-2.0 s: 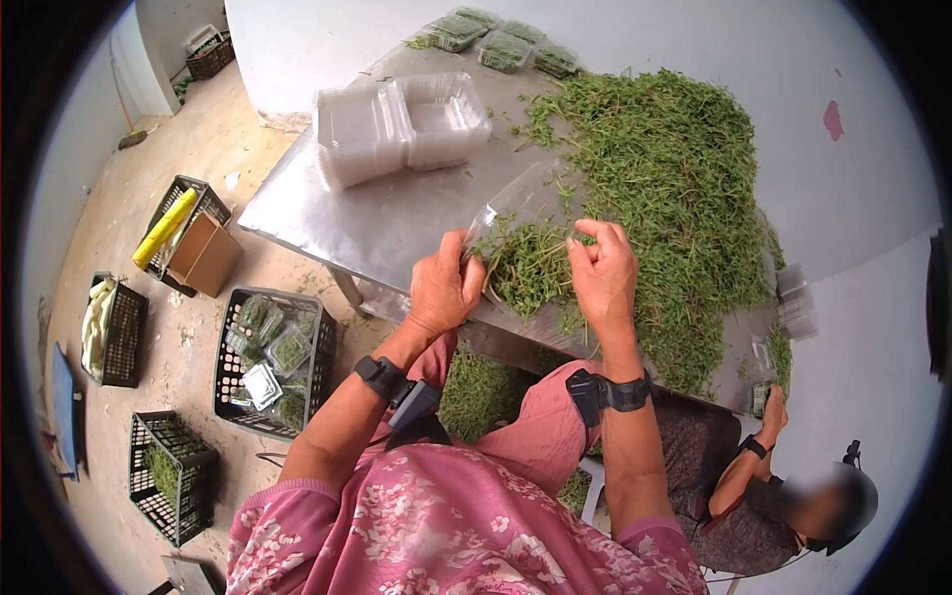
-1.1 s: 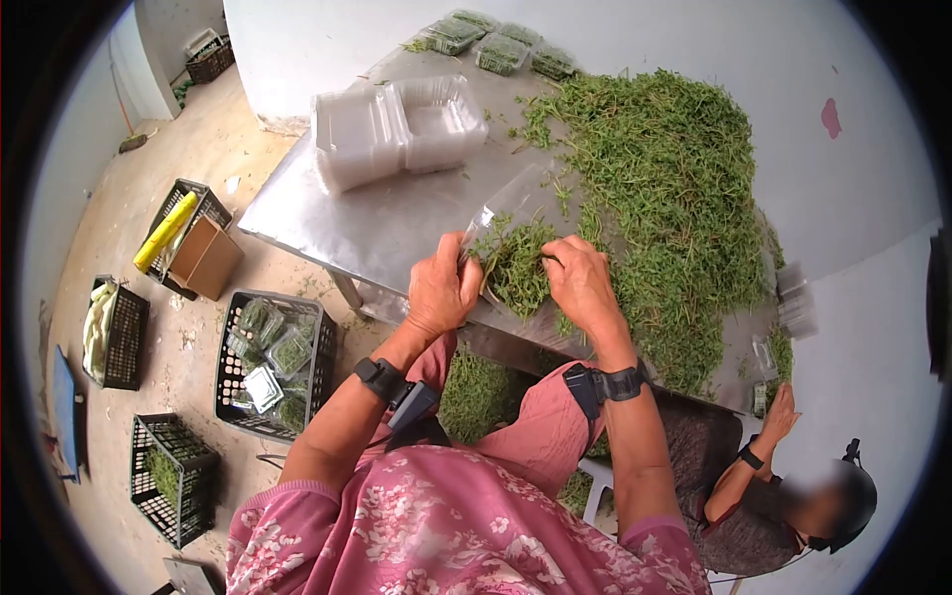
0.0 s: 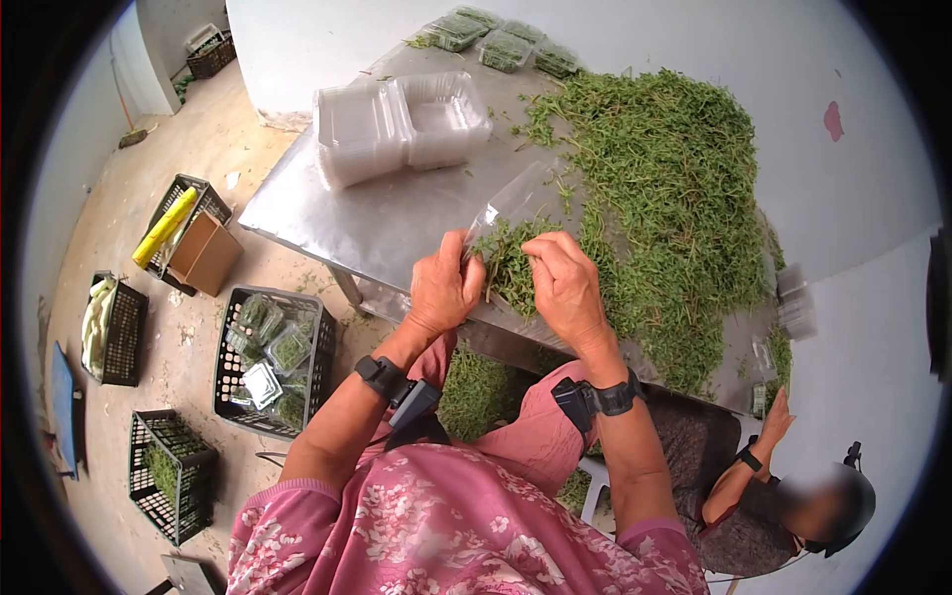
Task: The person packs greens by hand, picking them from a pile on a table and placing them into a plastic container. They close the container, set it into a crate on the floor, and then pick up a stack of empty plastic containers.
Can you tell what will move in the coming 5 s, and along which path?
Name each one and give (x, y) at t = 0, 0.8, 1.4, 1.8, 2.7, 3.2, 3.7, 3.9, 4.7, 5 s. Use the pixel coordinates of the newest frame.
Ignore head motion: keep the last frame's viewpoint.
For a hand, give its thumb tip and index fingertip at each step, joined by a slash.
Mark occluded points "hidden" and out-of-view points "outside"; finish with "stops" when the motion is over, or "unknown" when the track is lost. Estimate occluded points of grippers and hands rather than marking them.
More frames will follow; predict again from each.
clear plastic clamshell container: (512, 242) (507, 240) (507, 238) (506, 238) (503, 237) (506, 238) (506, 236) (507, 238) (508, 232) (506, 224)
right hand: (534, 263)/(527, 250) (519, 271)/(515, 262) (521, 270)/(518, 262) (522, 270)/(518, 263) (521, 269)/(518, 261) (519, 268)/(517, 263) (519, 271)/(514, 262) (527, 269)/(520, 259) (508, 287)/(499, 280) (514, 262)/(514, 256)

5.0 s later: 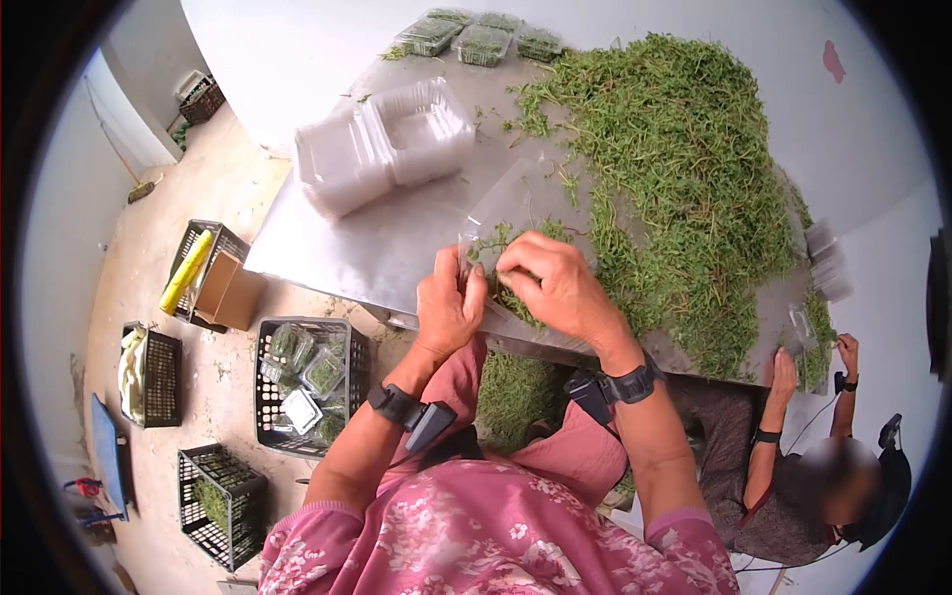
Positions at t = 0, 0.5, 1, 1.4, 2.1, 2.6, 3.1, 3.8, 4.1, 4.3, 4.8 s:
clear plastic clamshell container: (503, 231) (537, 242) (545, 241) (560, 252) (570, 266) stops
long-stemmed green sprig: (503, 278) (551, 240) (542, 238) (542, 227) hidden hidden hidden hidden hidden hidden hidden
left hand: (476, 269)/(467, 251) (472, 268)/(463, 252) (472, 266)/(458, 248) (475, 265)/(463, 247) (466, 271)/(453, 255) (440, 284)/(427, 273) (550, 304)/(540, 264) (545, 307)/(541, 281) (546, 311)/(544, 275) (533, 269)/(538, 237) (533, 212)/(535, 208)
right hand: (514, 273)/(512, 266) (559, 238)/(565, 213) (552, 245)/(549, 243) (550, 244)/(543, 251) (568, 234)/(560, 228) (584, 234)/(584, 229) (576, 247)/(576, 236) (558, 251)/(549, 252) (553, 258)/(545, 256) (570, 232)/(567, 230) (584, 225)/(585, 221)

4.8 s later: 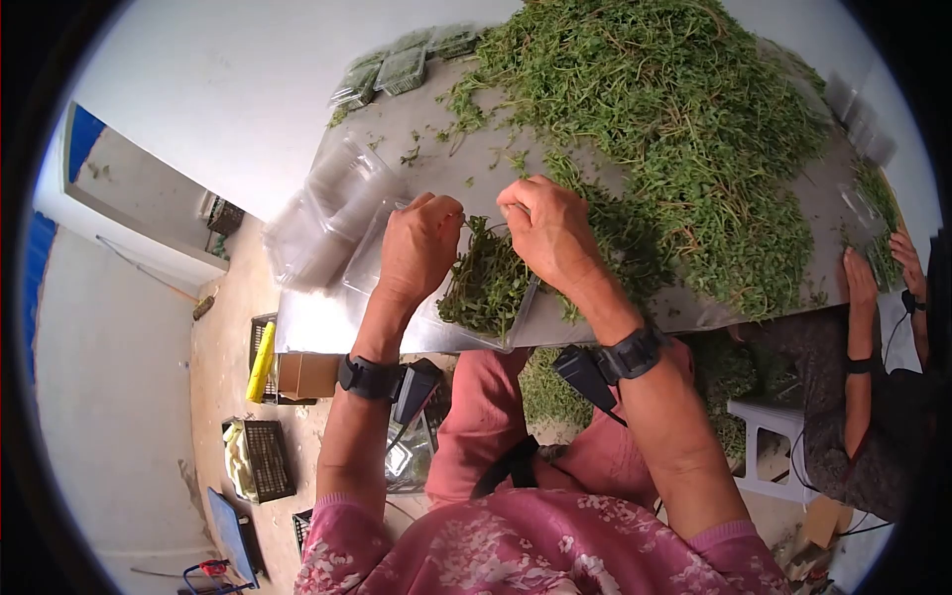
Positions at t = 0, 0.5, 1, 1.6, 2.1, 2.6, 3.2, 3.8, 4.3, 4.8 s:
left hand: (454, 218)/(456, 213) (424, 222)/(428, 213) (446, 248)/(453, 238) (473, 302)/(464, 282) (494, 326)/(481, 295) (481, 337)/(483, 312) (441, 308)/(439, 300) (453, 289)/(455, 282) (473, 295)/(470, 284) (502, 303)/(499, 287)
right hand: (509, 206)/(508, 201) (511, 207)/(507, 204) (511, 205)/(510, 198) (496, 254)/(496, 247) (502, 259)/(496, 263) (505, 258)/(495, 267) (501, 259)/(496, 264) (513, 212)/(507, 205) (509, 214)/(510, 206) (522, 194)/(521, 190)

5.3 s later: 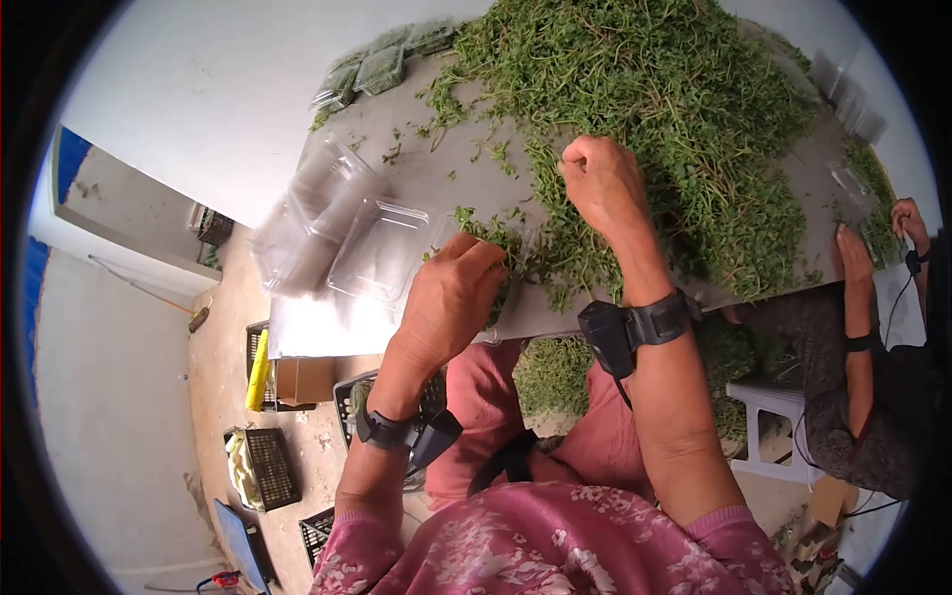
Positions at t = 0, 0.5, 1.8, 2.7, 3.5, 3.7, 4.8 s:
thin leafy green sprig: (550, 190) (544, 181) (450, 237) (469, 233) hidden hidden hidden
left hand: (495, 275)/(497, 264) (497, 278)/(498, 270) (457, 280)/(444, 252) (447, 287)/(441, 264) (477, 301)/(470, 286) (477, 293)/(469, 279) (448, 299)/(447, 278)
right hand: (563, 165)/(569, 164) (545, 195)/(566, 178) (452, 242)/(458, 243) (487, 210)/(495, 209) (501, 187)/(503, 185) (500, 191)/(502, 188) (486, 194)/(487, 187)

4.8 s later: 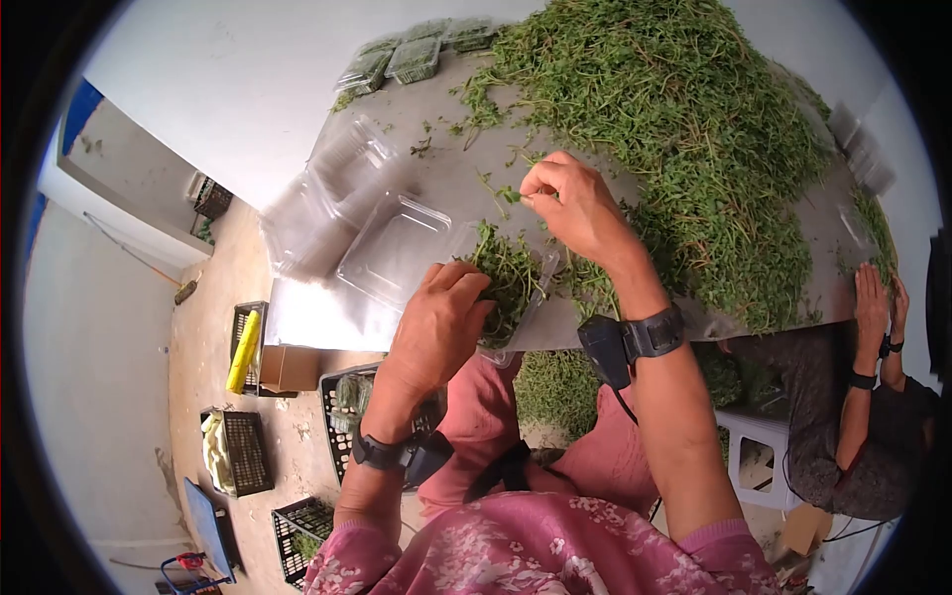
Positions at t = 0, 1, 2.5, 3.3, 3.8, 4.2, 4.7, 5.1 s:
small green sprig: hidden hidden hidden hidden (556, 180) (556, 181) (475, 252) hidden
left hand: (483, 305)/(485, 283) (504, 279)/(499, 266) (490, 273)/(487, 275) (469, 272)/(469, 250) (491, 284)/(497, 266) (491, 284)/(494, 263) (411, 267)/(412, 248) (466, 293)/(463, 269)
right hand: (531, 203)/(532, 196) (595, 254)/(581, 247) (574, 226)/(557, 224) (515, 218)/(514, 210) (560, 192)/(572, 170) (574, 188)/(571, 181) (494, 250)/(485, 237) (535, 201)/(532, 191)

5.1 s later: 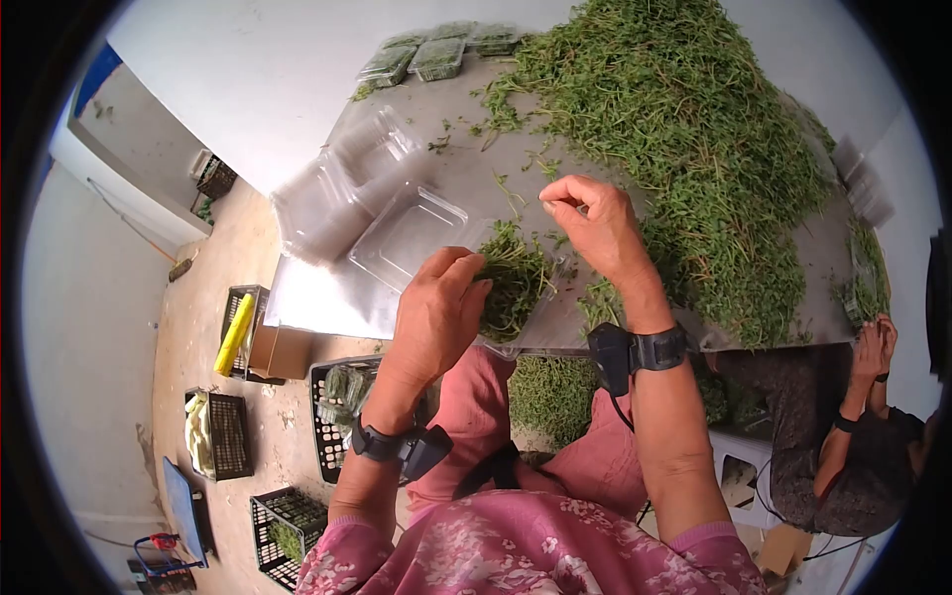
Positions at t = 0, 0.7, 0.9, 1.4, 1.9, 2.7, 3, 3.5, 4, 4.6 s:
small bunch of green sprigs: hidden hidden hidden hidden hidden hidden (605, 300) (603, 286) (563, 231) (506, 272)
left hand: (481, 285)/(480, 262) (509, 309)/(496, 273) (509, 308)/(496, 273) (508, 309)/(494, 279) (506, 309)/(491, 281) (507, 309)/(493, 278) (505, 308)/(490, 282) (506, 307)/(491, 282) (469, 295)/(457, 267) (465, 303)/(461, 282)
right hand: (554, 204)/(551, 195) (625, 240)/(634, 218) (623, 237)/(628, 219) (635, 258)/(647, 228) (626, 244)/(633, 226) (620, 287)/(628, 270) (599, 321)/(627, 277) (625, 298)/(623, 280) (576, 236)/(568, 219) (533, 269)/(522, 250)

